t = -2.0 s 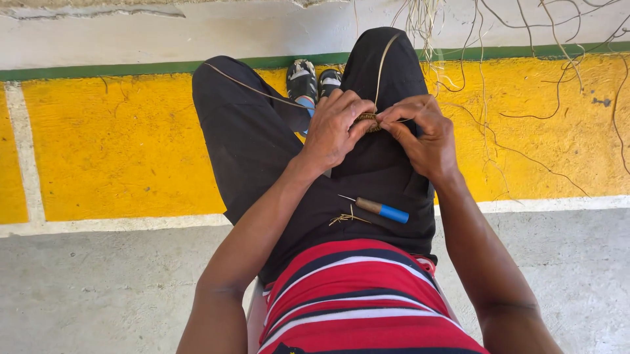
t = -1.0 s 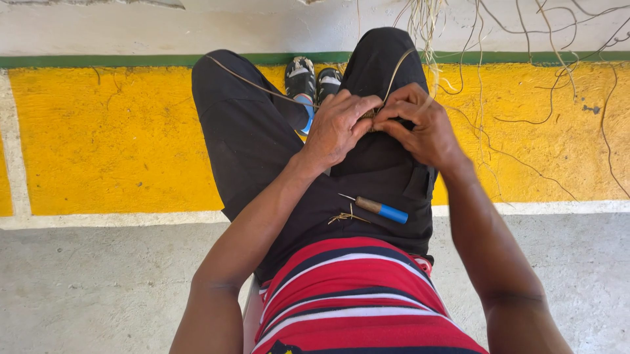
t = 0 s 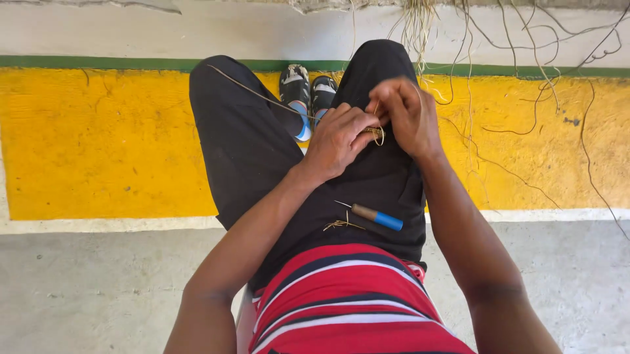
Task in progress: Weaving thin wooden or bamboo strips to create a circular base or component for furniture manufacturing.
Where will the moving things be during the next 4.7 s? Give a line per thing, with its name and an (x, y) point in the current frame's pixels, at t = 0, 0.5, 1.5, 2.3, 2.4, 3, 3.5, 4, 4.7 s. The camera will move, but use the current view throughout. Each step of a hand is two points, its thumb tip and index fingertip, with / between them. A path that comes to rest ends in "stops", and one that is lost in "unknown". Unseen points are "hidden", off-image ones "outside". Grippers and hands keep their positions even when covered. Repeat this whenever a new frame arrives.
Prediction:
thin pale weaving strip: (378, 106) (359, 58) (435, 112) (399, 137) (423, 79) (409, 54) (412, 76) (415, 80) (415, 81)
left hand: (375, 139)/(376, 123) (368, 143)/(371, 129) (356, 131)/(357, 127) (363, 133)/(368, 126) stops
right hand: (382, 82)/(375, 89) (363, 28)/(360, 34) (377, 142)/(381, 134) (394, 104)/(390, 103) (438, 79)/(436, 78) (389, 140)/(392, 134) (373, 138)/(376, 134) (373, 137)/(378, 131) (388, 146)/(399, 135)

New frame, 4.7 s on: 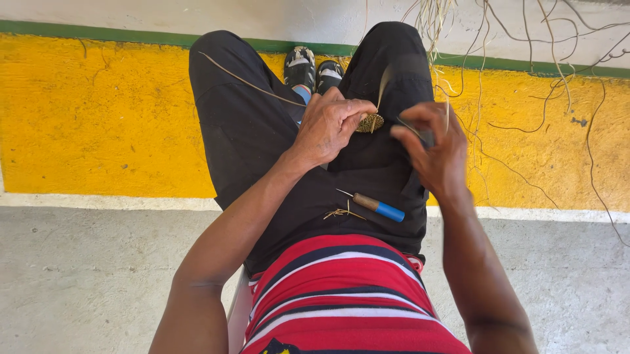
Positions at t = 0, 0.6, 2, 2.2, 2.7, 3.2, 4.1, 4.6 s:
awl with blue and brown handle: (376, 206) (393, 152) (391, 139) (398, 136) (390, 145) (387, 153) stops
thin pale weaving strip: (423, 67) (422, 125) (412, 139) (442, 87) (426, 95) (418, 92) (424, 72) (431, 81)
left hand: (364, 116)/(374, 109) (368, 123)/(375, 112) (373, 117)/(381, 103) (373, 115)/(369, 104) (371, 128)/(370, 117) (369, 131)/(370, 124) (364, 136)/(366, 127) (367, 133)/(364, 127)
right hand: (391, 134)/(402, 123) (384, 166)/(395, 142) (382, 146)/(384, 119) (390, 142)/(392, 119) (383, 152)/(380, 126) (378, 158)/(378, 132) stops

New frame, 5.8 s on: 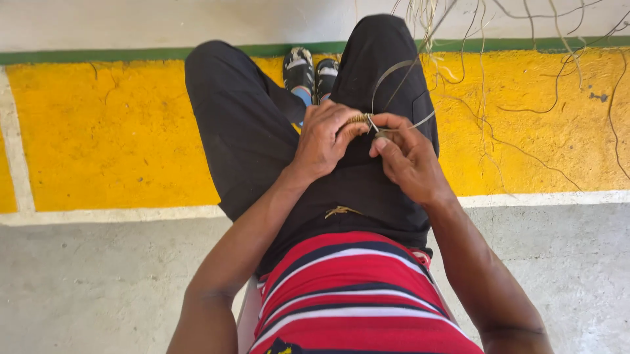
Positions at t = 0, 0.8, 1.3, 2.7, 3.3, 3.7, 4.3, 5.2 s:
awl with blue and brown handle: (382, 140) (384, 140) (378, 144) (375, 142) (384, 148) (379, 144) (380, 138) (390, 215)
thin pale weaving strip: (425, 64) (436, 70) (429, 69) (428, 80) (432, 94) (425, 88) (424, 74) (438, 57)
left hand: (367, 129)/(362, 120) (364, 125)/(363, 119) (358, 131)/(361, 123) (357, 129)/(358, 119) (363, 130)/(362, 121) (360, 128)/(361, 120) (359, 127)/(360, 116) (341, 112)/(343, 105)
right hand: (378, 145)/(371, 125) (375, 148)/(372, 121) (375, 148)/(371, 127) (370, 148)/(366, 125) (376, 153)/(373, 126) (373, 150)/(369, 126) (374, 146)/(368, 121) (389, 149)/(393, 143)

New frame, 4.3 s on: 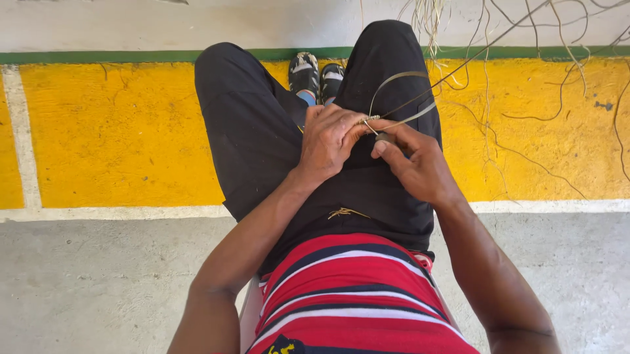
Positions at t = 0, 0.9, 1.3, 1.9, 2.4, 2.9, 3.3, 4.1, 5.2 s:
awl with blue and brown handle: (384, 141) (395, 217) stops
thin pale weaving strip: (428, 78) (442, 61) (435, 40) (429, 31) (415, 51) (394, 80) (393, 84) (393, 131) (377, 85)
left hand: (363, 130)/(365, 119) (346, 115)/(348, 108) (350, 115)/(353, 109) (350, 116)/(354, 110) (350, 112)/(351, 107) (356, 122)/(360, 117) (361, 126)/(367, 119) (360, 121)/(363, 116) (359, 126)/(375, 117)
right hand: (378, 149)/(373, 124) (393, 152)/(397, 146) (375, 126)/(384, 121) (372, 119)/(382, 115) (378, 121)/(387, 111) (379, 130)/(382, 122) (372, 97)/(373, 84) (381, 97)/(382, 101) (398, 72)/(389, 52)

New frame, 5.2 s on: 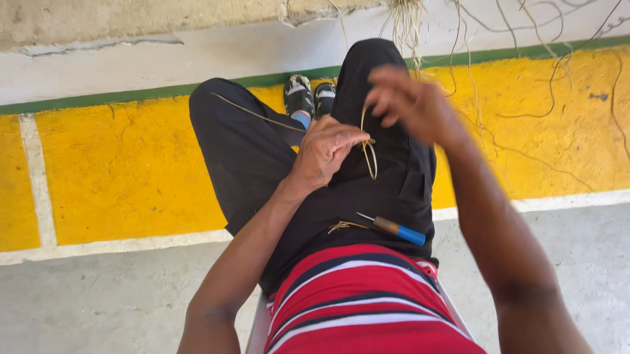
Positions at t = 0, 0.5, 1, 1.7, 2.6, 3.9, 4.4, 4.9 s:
thin pale weaving strip: (365, 108) (369, 75) (413, 73) (401, 78) (396, 106) (408, 83) (402, 90) (401, 93)
left hand: (352, 147)/(366, 138) (358, 150)/(369, 142) (358, 142)/(362, 133) (348, 145)/(363, 130) (354, 143)/(364, 127) (363, 138)/(338, 130) (350, 138)/(347, 133) (351, 148)/(368, 139)
right hand: (383, 96)/(374, 79) (382, 7)/(381, 11) outside/(487, 12) (373, 150)/(377, 146) (362, 147)/(366, 142) (377, 148)/(380, 140) stops

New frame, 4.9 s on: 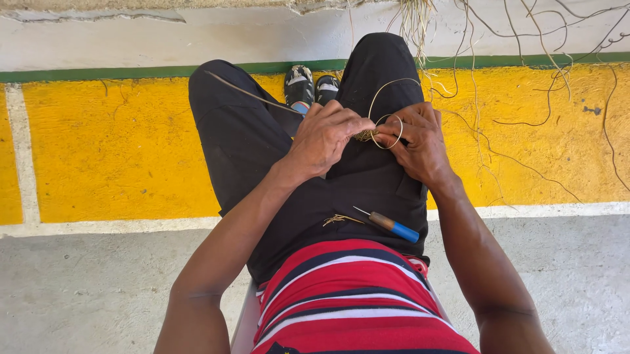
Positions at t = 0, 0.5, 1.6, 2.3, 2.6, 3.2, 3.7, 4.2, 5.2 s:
thin pale weaving strip: (408, 80) (408, 80) (402, 75) (397, 103) (394, 61) (418, 52) (414, 70) (404, 94) (374, 103)
left hand: (354, 134)/(372, 125) (361, 127)/(359, 119) (361, 132)/(370, 126) (365, 131)/(377, 123) (363, 136)/(378, 127) (358, 125)/(370, 115) (360, 126)/(370, 116) (363, 127)/(372, 114) (362, 130)/(375, 121)
right hand: (379, 139)/(379, 131) (377, 139)/(380, 131) (391, 117)/(386, 112) (382, 94)/(379, 91) outside (460, 130)/(458, 114) (382, 133)/(386, 130) (373, 132)/(374, 128) (385, 103)/(377, 88)

